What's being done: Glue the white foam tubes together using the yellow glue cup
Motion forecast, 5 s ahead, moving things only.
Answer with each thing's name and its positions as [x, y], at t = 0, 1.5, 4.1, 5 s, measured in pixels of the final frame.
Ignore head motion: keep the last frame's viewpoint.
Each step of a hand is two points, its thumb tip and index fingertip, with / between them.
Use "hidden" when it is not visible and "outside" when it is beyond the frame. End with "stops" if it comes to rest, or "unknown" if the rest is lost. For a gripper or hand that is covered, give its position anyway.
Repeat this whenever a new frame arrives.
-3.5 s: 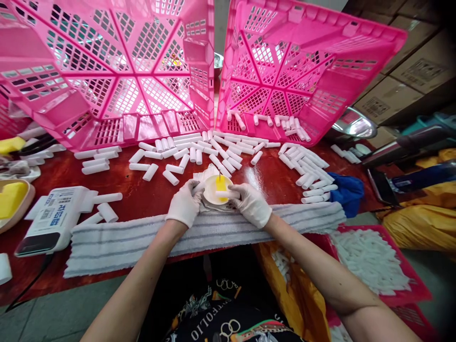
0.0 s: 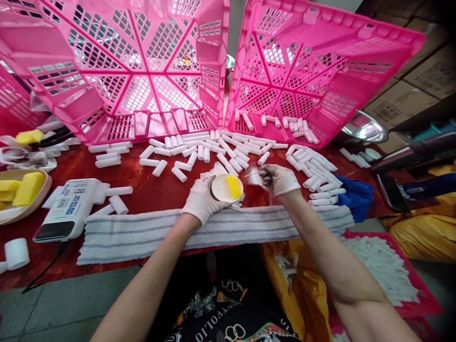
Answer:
white foam tube: hidden hidden [263, 164] [235, 187]
white foam tube: [179, 174] [179, 174] [183, 166] [184, 184]
left hand: [232, 205]/[215, 175] [231, 203]/[218, 177] [185, 183]/[195, 172] [191, 185]/[186, 180]

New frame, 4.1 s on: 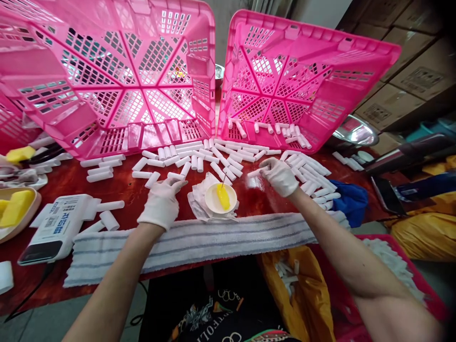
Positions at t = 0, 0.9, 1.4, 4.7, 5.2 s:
white foam tube: [256, 173] [229, 196] [229, 203] hidden hidden
white foam tube: [176, 178] [178, 195] [182, 199] hidden hidden
left hand: [177, 195]/[188, 183] [184, 197]/[180, 191] [189, 198]/[187, 193] [185, 187]/[180, 183] [184, 188]/[180, 183]
right hand: [258, 169]/[259, 167] [232, 197]/[229, 192] [233, 206]/[232, 196] unknown

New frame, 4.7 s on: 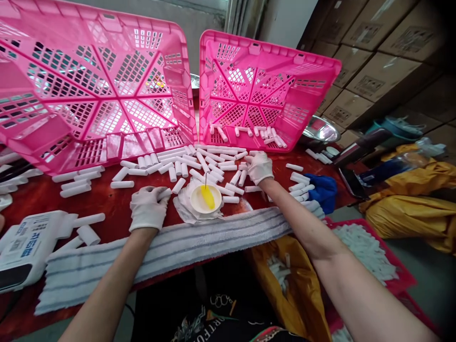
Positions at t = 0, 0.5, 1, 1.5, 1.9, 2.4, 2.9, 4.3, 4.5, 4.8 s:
white foam tube: [164, 194] [164, 194] [157, 196] [179, 204] [181, 202] [181, 204] [182, 207] hidden hidden hidden
white foam tube: hidden hidden [233, 182] [212, 193] [210, 195] [212, 202] [211, 208] hidden hidden hidden
white foam tube: hidden hidden hidden hidden hidden hidden hidden [251, 196] [239, 194] [211, 192]
left hand: [170, 193]/[164, 190] [169, 195]/[165, 190] [165, 196]/[161, 191] [184, 206]/[180, 200] [184, 204]/[181, 198] [185, 205]/[182, 198] [190, 208]/[186, 201] [238, 205]/[232, 207] [228, 209]/[224, 205] [184, 207]/[179, 200]

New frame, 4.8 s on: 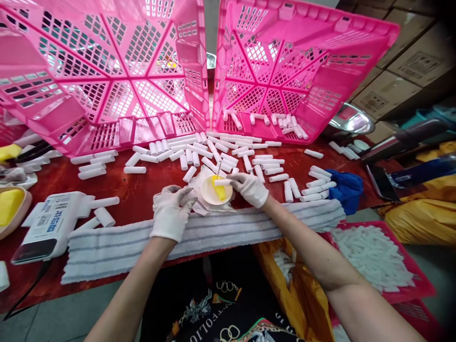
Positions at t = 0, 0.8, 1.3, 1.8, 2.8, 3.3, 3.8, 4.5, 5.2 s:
white foam tube: [223, 182] [221, 194] [225, 203] [232, 232] hidden hidden hidden hidden hidden
white foam tube: [188, 197] [189, 195] [196, 201] [219, 233] hidden hidden hidden hidden hidden
white foam tube: hidden hidden hidden hidden hidden [235, 177] [221, 186] [222, 195] [232, 201]
white foam tube: hidden hidden hidden hidden hidden [175, 164] [191, 189] [192, 191] [211, 209]
left hand: [195, 197]/[189, 189] [196, 197]/[191, 188] [202, 204]/[197, 195] [217, 213]/[221, 237] [201, 186]/[197, 179] [189, 175]/[185, 165] [196, 191]/[193, 181] [196, 193]/[194, 184] [219, 212]/[215, 202]
right hand: [229, 183]/[226, 179] [227, 195]/[225, 191] [232, 201]/[232, 195] [238, 223]/[246, 229] unknown

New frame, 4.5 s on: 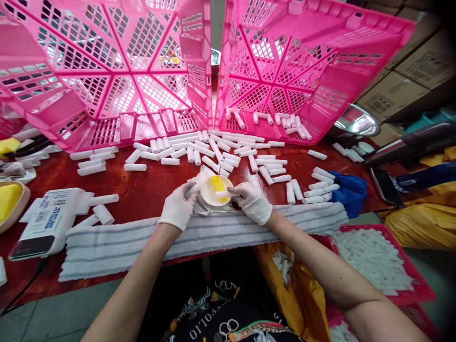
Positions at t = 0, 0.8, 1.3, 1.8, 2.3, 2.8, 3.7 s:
white foam tube: [224, 195] [233, 202] [249, 233] hidden hidden hidden hidden
white foam tube: [192, 190] [212, 209] [237, 235] hidden hidden hidden hidden
white foam tube: [290, 193] [290, 193] [290, 193] [287, 188] [224, 181] [223, 188] [228, 199]
white foam tube: [170, 161] [170, 161] [170, 161] [172, 162] [185, 192] [192, 194] [192, 193]
left hand: [197, 193]/[195, 183] [220, 213]/[216, 203] [243, 223]/[244, 231] [174, 165]/[174, 157] [194, 187]/[186, 186] [197, 195]/[196, 187] [196, 196]/[195, 188]
right hand: [230, 194]/[226, 190] [240, 192]/[236, 196] [260, 212]/[255, 228] [284, 191]/[290, 189] [232, 180]/[227, 177] [231, 188]/[227, 182] [229, 203]/[229, 199]

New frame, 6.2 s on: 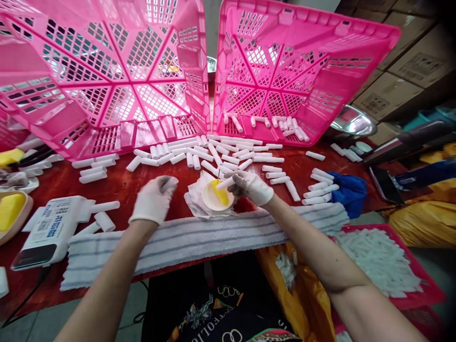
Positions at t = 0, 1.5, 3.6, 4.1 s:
white foam tube: [226, 183] [223, 196] hidden hidden
white foam tube: [168, 184] [195, 189] hidden hidden
white foam tube: [293, 191] [293, 191] hidden [271, 193]
left hand: [176, 183]/[172, 180] [200, 190]/[197, 186] [184, 160]/[181, 154] [190, 192]/[186, 186]
right hand: [234, 176]/[226, 178] [230, 198]/[225, 192] unknown

